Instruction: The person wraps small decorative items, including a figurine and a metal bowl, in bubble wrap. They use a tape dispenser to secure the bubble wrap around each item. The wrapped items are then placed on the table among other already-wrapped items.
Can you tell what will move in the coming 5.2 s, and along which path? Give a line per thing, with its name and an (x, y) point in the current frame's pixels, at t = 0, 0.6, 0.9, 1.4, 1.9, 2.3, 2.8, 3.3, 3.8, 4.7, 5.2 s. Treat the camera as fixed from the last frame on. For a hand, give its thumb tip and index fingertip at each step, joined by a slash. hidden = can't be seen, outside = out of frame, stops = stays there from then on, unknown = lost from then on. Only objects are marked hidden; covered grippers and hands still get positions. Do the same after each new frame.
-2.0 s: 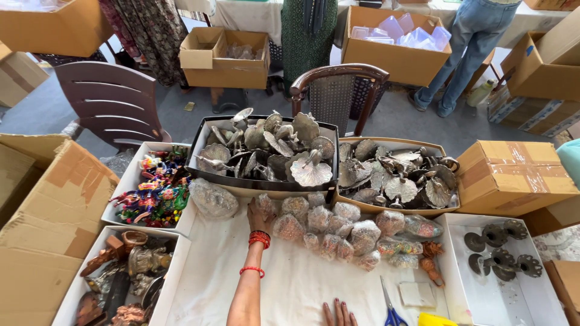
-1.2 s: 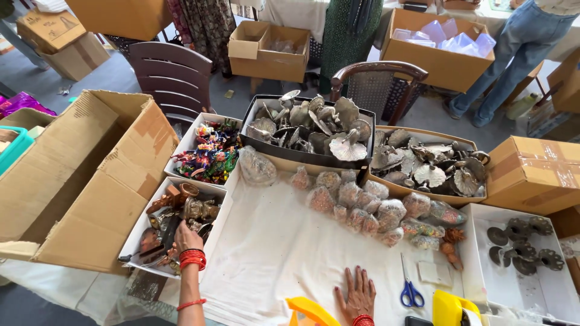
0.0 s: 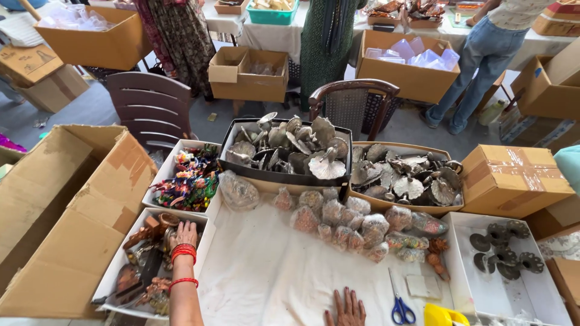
shiny metal figurine: (171, 237) (171, 230) (171, 227) (236, 235) (332, 301) (339, 294) (332, 294) (319, 291) stops
clear bubble wrap sheet: hidden hidden hidden hidden outside outside outside outside outside outside (371, 313)
left hand: (191, 231)/(193, 224) (186, 229)/(187, 229) (163, 222)/(165, 221) (219, 232)/(220, 225) (318, 279)/(325, 269) (322, 283)/(328, 279) (330, 304)/(324, 276) (316, 297)/(313, 268) (312, 293)/(311, 263) (288, 289)/(288, 275) (340, 303)/(324, 285)
right hand: (326, 307)/(338, 288) (324, 307)/(336, 288) (325, 305)/(337, 287) (331, 295)/(339, 280) (351, 295)/(333, 285) (345, 303)/(352, 290) (328, 310)/(341, 289) (430, 300)/(430, 294) outside outside (395, 303)/(391, 300)

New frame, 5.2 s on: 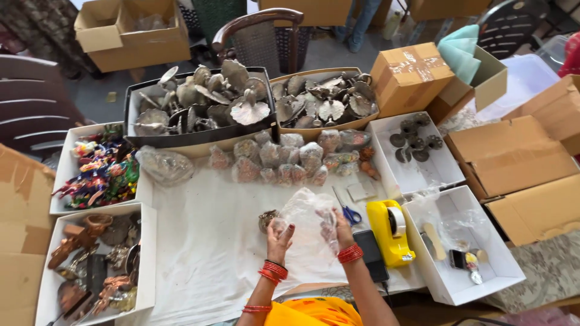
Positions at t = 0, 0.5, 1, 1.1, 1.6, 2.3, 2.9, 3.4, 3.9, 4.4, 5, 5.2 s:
clear bubble wrap sheet: (305, 220) (277, 221) (273, 239) (267, 235) (265, 233) (276, 209) (269, 200) (275, 201) (274, 204) (273, 202) (279, 196) (279, 192)
left hand: (291, 228)/(276, 219) (279, 229)/(276, 222) (273, 229)/(275, 215) (264, 227)/(270, 210) (243, 222)/(259, 216) (242, 218)/(239, 211) (232, 221)/(224, 193) (225, 204)/(230, 198) (259, 223)/(258, 208) (246, 206)/(244, 198) (252, 215)/(255, 210) (248, 214)/(252, 208)
right hand: (337, 210)/(334, 208) (297, 224)/(308, 201) (289, 218)/(288, 209) (295, 210)/(293, 208) (292, 206)/(286, 201) (316, 191)/(318, 190) (322, 188)/(321, 186) (325, 188)/(325, 188) (316, 199)/(307, 201) (322, 195)/(317, 190) (317, 194)/(325, 180) (317, 194)/(326, 180)

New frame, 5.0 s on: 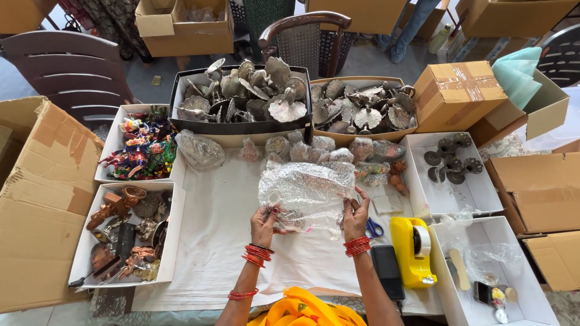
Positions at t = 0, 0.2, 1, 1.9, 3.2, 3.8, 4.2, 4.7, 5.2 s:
shiny metal figurine: (290, 218) (290, 218) (286, 220) (349, 222) (291, 229) (288, 233) stops
clear bubble wrap sheet: (306, 196) (307, 191) (187, 193) (285, 222) (291, 240) (284, 234) (287, 240) stops
left hand: (277, 210)/(280, 205) (273, 208)/(278, 203) (217, 199)/(215, 195) (312, 245)/(319, 230) (335, 256)/(334, 237) (294, 272)/(296, 265) (284, 273)/(276, 257) (294, 266)/(288, 261) (290, 259)/(291, 255)
right hand: (344, 199)/(354, 187) (344, 199)/(356, 187) (283, 227)/(291, 198) (367, 210)/(356, 205) (281, 235)/(301, 220) (300, 230)/(304, 220) (310, 258)/(304, 236) (317, 250)/(317, 250) (304, 267)/(301, 243)

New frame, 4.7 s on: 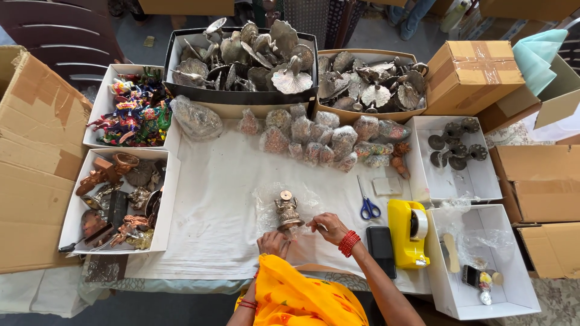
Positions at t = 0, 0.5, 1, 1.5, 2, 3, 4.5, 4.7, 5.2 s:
left hand: (290, 242)/(285, 236) (287, 236)/(288, 231) (279, 231)/(287, 223) (300, 225)/(298, 213) (297, 221)/(298, 216) (267, 196)/(263, 181) (298, 222)/(295, 212) (305, 230)/(299, 213) (300, 227)/(302, 222)
right hand: (315, 228)/(315, 228) (301, 244)/(300, 220) (304, 222)/(301, 215) (305, 219)/(303, 214) (308, 217)/(309, 207) (305, 213)/(304, 207) (304, 214)/(302, 209) (307, 204)/(313, 196) (313, 193)/(316, 189)

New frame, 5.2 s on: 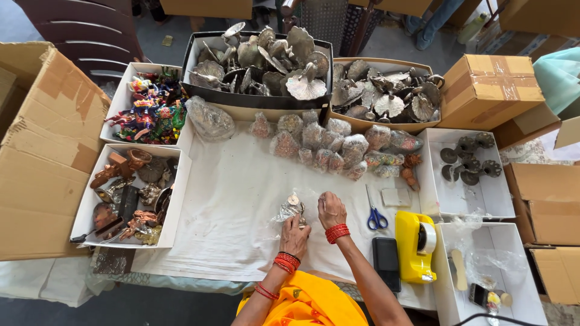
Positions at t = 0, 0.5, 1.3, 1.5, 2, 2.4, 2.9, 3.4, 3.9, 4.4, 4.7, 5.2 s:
clear bubble wrap sheet: (295, 210) (288, 213) (285, 216) (288, 216) (296, 213) (297, 216) (294, 214) (296, 216) (295, 215) (294, 213) (292, 212) (289, 213)
left hand: (305, 234)/(307, 230) (298, 236)/(304, 221) (292, 249)/(296, 240) (277, 244)/(282, 236) (287, 206)/(290, 205) (296, 224)/(295, 219) (298, 224)/(296, 218) (296, 226)/(297, 221) (297, 231)/(299, 225) (298, 234)/(299, 226) (297, 233)/(293, 217) (265, 217)/(261, 210)
right hand: (319, 200)/(323, 197) (292, 213)/(292, 211) (289, 209)/(286, 211) (290, 208)/(286, 212) (277, 244)/(287, 219) (315, 233)/(323, 220) (305, 232)/(311, 226) (313, 244)/(313, 239) (305, 244)/(306, 225) (303, 228)/(300, 225) (296, 224)/(300, 219) (291, 225)/(291, 222)

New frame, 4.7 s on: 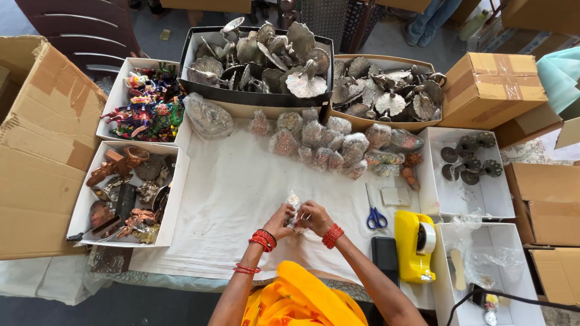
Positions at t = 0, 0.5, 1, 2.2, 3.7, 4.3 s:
left hand: (297, 231)/(293, 215) (265, 215)/(262, 207) (269, 227)/(269, 236) (290, 210)/(291, 218) (297, 212)/(295, 212) (293, 232)/(294, 218)
right hand: (296, 222)/(300, 217) (291, 223)/(291, 220) (283, 238)/(286, 216) (294, 232)/(298, 218) (293, 231)/(293, 222) (302, 231)/(299, 223)

